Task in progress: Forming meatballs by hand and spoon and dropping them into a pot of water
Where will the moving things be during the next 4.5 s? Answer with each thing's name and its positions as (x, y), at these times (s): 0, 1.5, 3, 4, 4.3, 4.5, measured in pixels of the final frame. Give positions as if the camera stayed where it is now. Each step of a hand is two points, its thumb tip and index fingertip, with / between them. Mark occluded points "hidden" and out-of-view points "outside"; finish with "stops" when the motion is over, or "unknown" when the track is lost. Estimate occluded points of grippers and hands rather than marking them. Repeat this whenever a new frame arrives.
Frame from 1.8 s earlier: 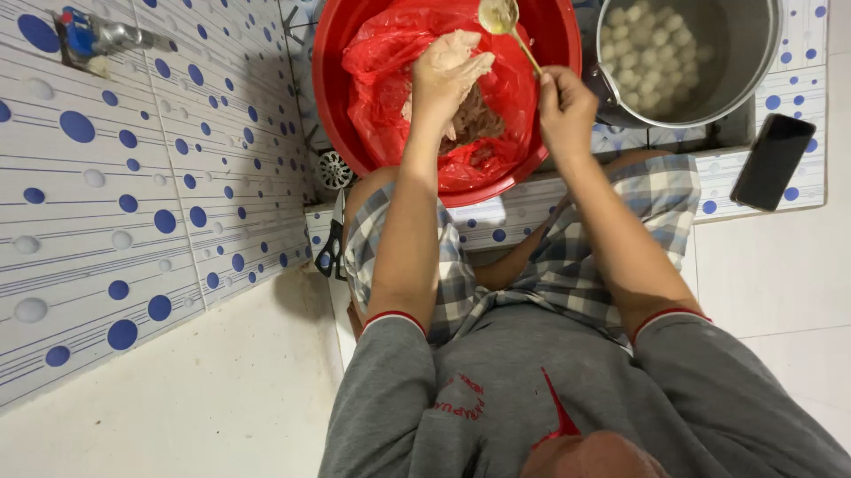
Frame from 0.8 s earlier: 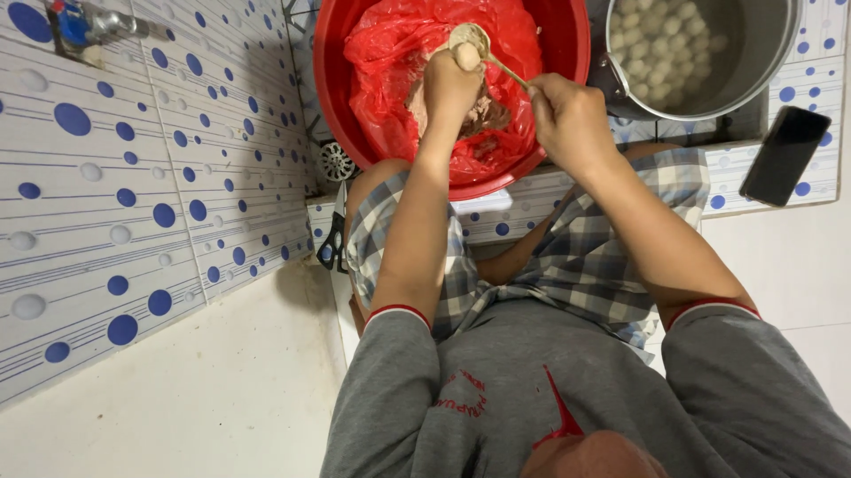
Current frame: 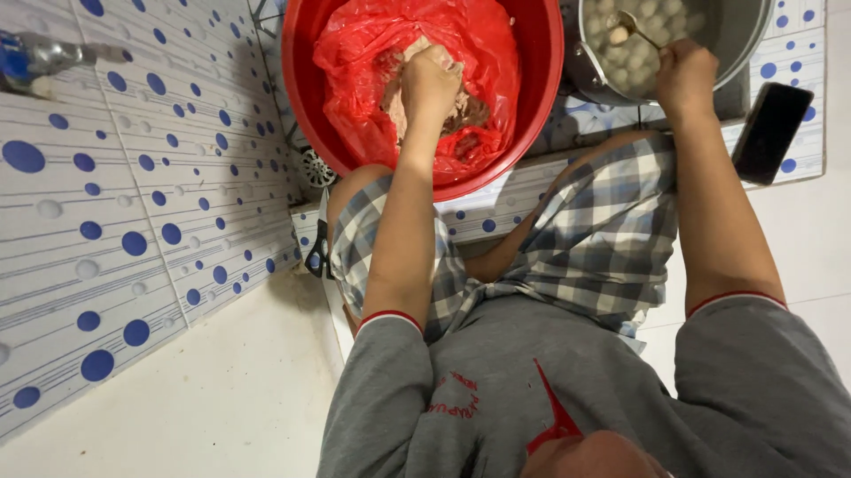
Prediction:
gold metal spoon: (641, 35) (648, 22) (513, 88) (481, 40) stops
left hand: (457, 71)/(450, 79) (439, 119)/(433, 114) (411, 38)/(394, 25) (445, 60)/(430, 36) (430, 60)/(430, 47) (391, 31)/(411, 71)
right hand: (665, 48)/(661, 52) (670, 52)/(660, 54) (543, 119)/(535, 126) (507, 73)/(504, 60) stops

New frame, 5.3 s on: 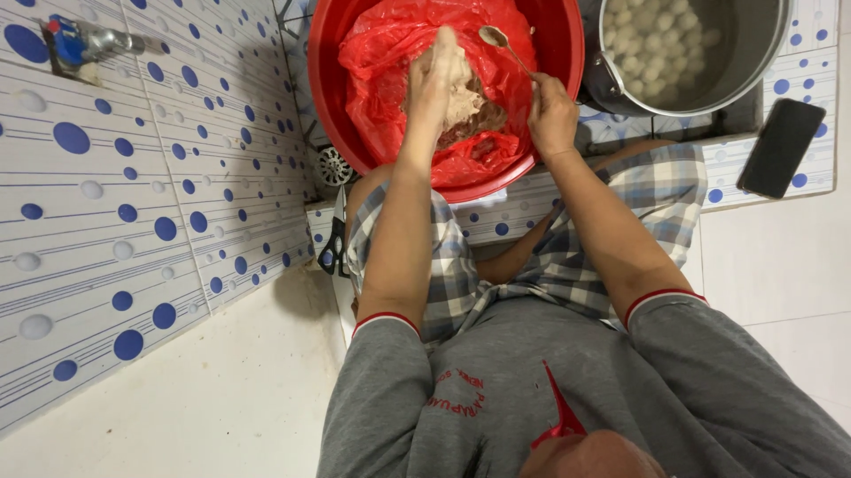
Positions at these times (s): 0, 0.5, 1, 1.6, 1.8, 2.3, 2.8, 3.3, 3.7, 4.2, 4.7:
gold metal spoon: (512, 52) (512, 52) (513, 51) (511, 52) (515, 45) (491, 32) (478, 66) (517, 83) (676, 50) (671, 59) (671, 36)
beige meat paste: (460, 96) (461, 105) (459, 101) (458, 102) (459, 103) (459, 108) (463, 108) (452, 94) (451, 89) (456, 85) (436, 84)
pale round meatball: hidden (445, 59) (445, 52) (450, 54) (450, 54) (446, 61) (450, 62) (491, 70) (655, 40) hidden hidden
left hand: (446, 40)/(447, 84) (471, 67)/(463, 57) (472, 49)/(466, 53) (474, 51)/(469, 58) (480, 56)/(473, 52) (489, 70)/(476, 74) (480, 74)/(471, 66) (470, 84)/(473, 87) (476, 88)/(472, 84) (465, 82)/(464, 81) (461, 102)/(464, 86)
right hand: (537, 86)/(533, 74) (538, 85)/(534, 73) (537, 85)/(533, 73) (537, 85)/(532, 74) (543, 76)/(534, 71) (540, 76)/(531, 63) (521, 103)/(512, 93) (567, 106)/(556, 109) (702, 70)/(701, 84) (691, 85)/(690, 82) (697, 70)/(687, 77)

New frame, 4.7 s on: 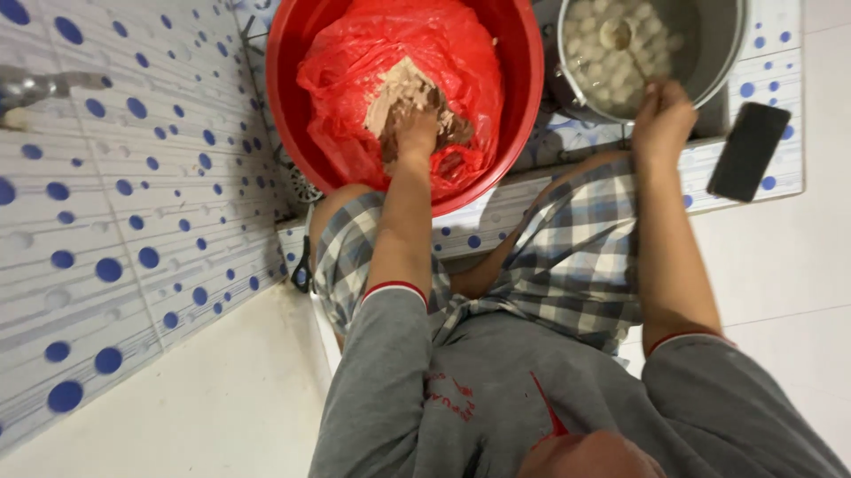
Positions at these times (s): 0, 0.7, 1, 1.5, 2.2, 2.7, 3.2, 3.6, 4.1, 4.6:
gold metal spoon: (629, 53) (660, 48) (654, 49) (565, 69) (521, 91) (523, 85) stops
beige meat paste: (406, 101) (415, 107) (425, 115) (411, 113) (425, 118) (431, 120) (429, 127) (433, 124) (428, 127) (426, 130)
left hand: (430, 118)/(434, 101) (422, 150)/(424, 145) (445, 121)/(431, 103) (398, 65)/(398, 76) (436, 83)/(419, 94) (444, 85)/(430, 71) (448, 82)/(431, 95) (446, 95)/(438, 76) (425, 82)/(429, 102) (452, 100)/(437, 82)
right hand: (655, 87)/(646, 94) (678, 87)/(669, 87) (673, 85)/(663, 86) (595, 106)/(589, 107) (550, 117)/(540, 120) (551, 112)/(540, 112) stops

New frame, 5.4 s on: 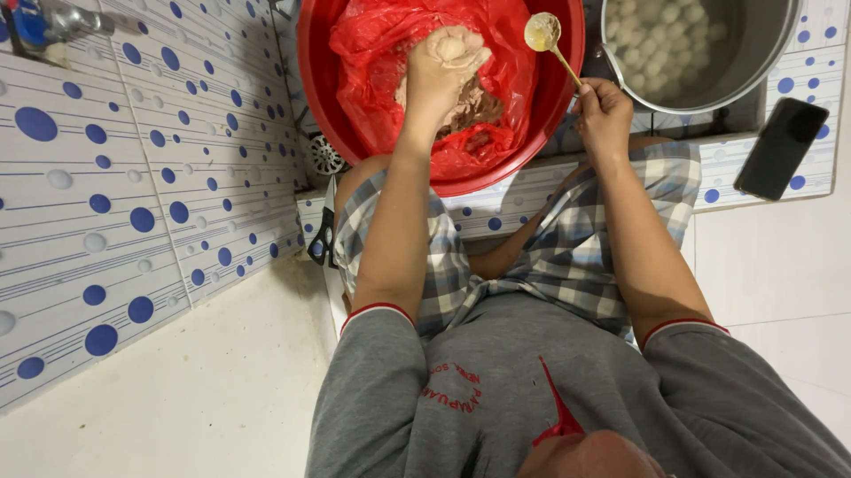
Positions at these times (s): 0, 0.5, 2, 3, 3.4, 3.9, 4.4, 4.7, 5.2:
gold metal spoon: (558, 54) (559, 53) (540, 68) (674, 19) (712, 13) (715, 17) (705, 17) stops
beige meat paste: (456, 97) (458, 98) (436, 82) (434, 68) (428, 80) (432, 83) (450, 85) (438, 64) (432, 77)
pale round meatball: (451, 48) (450, 48) (513, 53) hidden hidden hidden hidden hidden hidden
left hand: (479, 56)/(472, 35) (476, 32)/(474, 55) (469, 74)/(481, 76) (442, 94)/(443, 77) (441, 108)/(442, 106) (454, 124)/(455, 116) (446, 90)/(451, 80) (434, 62)/(441, 14) (412, 40)/(406, 29)
right hand: (585, 84)/(574, 86) (585, 83)/(574, 84) (587, 100)/(573, 97) (698, 51)/(690, 48) (717, 62)/(704, 60) (717, 66)/(706, 62) (708, 64)/(698, 60) stops

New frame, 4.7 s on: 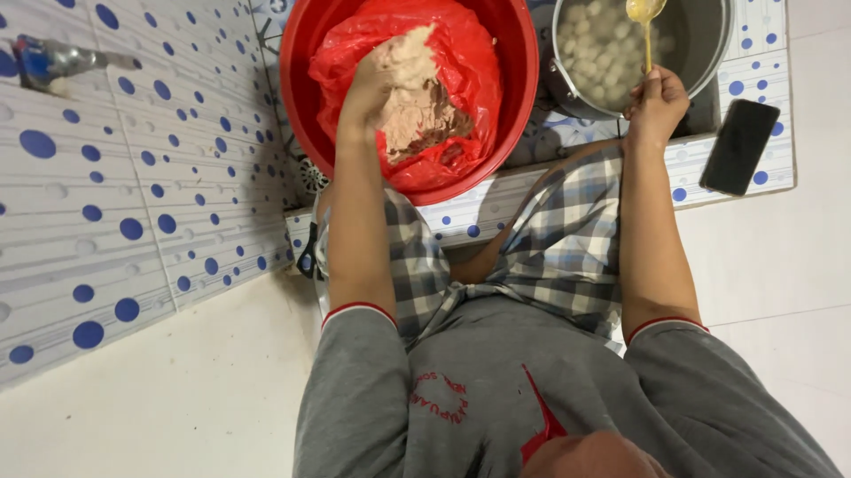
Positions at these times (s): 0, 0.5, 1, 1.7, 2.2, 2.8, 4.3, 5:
gold metal spoon: (648, 28) (648, 29) (654, 34) (651, 35) (651, 33) (652, 33) (653, 35) (478, 50)
beige meat paste: (410, 82) (405, 94) (417, 98) (423, 107) (421, 109) (423, 111) (424, 119) (427, 119)
pale round meatball: hidden hidden hidden (396, 68) (398, 67) (402, 67) (404, 73) (420, 67)
left hand: (406, 81)/(410, 38) (384, 62)/(378, 52) (423, 70)/(414, 63) (424, 75)/(418, 64) (411, 56)/(421, 60) (433, 61)/(422, 65) (437, 84)/(433, 72) (453, 75)/(437, 55)
right hand: (657, 70)/(646, 68) (659, 71)/(651, 68) (664, 75)/(653, 72) (663, 71)/(651, 69) (662, 72)/(650, 68) (663, 71)/(651, 68) (664, 71)/(653, 70) (523, 87)/(511, 80)

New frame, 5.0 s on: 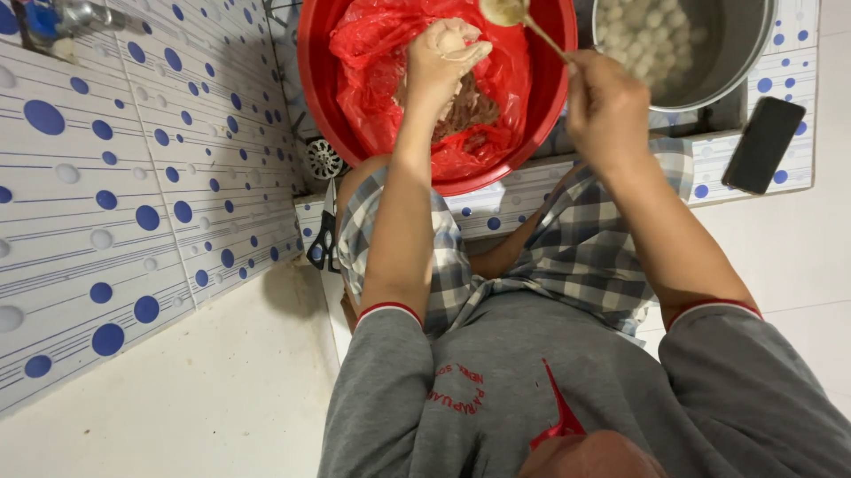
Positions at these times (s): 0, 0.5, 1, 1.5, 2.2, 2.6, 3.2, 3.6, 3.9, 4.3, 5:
gold metal spoon: (529, 24) (479, 34) (493, 63) (645, 42) (515, 41) (493, 47) (494, 51) (497, 46) stops
beige meat paste: (455, 100) (451, 100) (446, 98) (434, 84) (432, 83) (424, 83) (425, 88) (425, 85) (438, 93) (443, 76) (457, 81)
pale round meatball: (451, 42) (449, 39) (469, 54) (623, 29) hidden hidden hidden hidden hidden hidden hidden
left hand: (485, 53)/(470, 30) (483, 53)/(479, 42) (460, 65)/(462, 69) (455, 76)/(467, 75) (458, 97)/(451, 83) (440, 107)/(447, 102) (447, 129)/(443, 121) (453, 130)/(428, 103) (444, 91)/(435, 81) (441, 32)/(450, 42) (438, 33)/(450, 54)
right hand: (575, 67)/(562, 58) (524, 78)/(519, 62) (535, 85)/(524, 86) (669, 58)/(664, 59) (546, 69)/(534, 66) (519, 80)/(515, 65) (518, 83)/(513, 71) (519, 81)/(514, 68) (518, 82)/(516, 64) stops

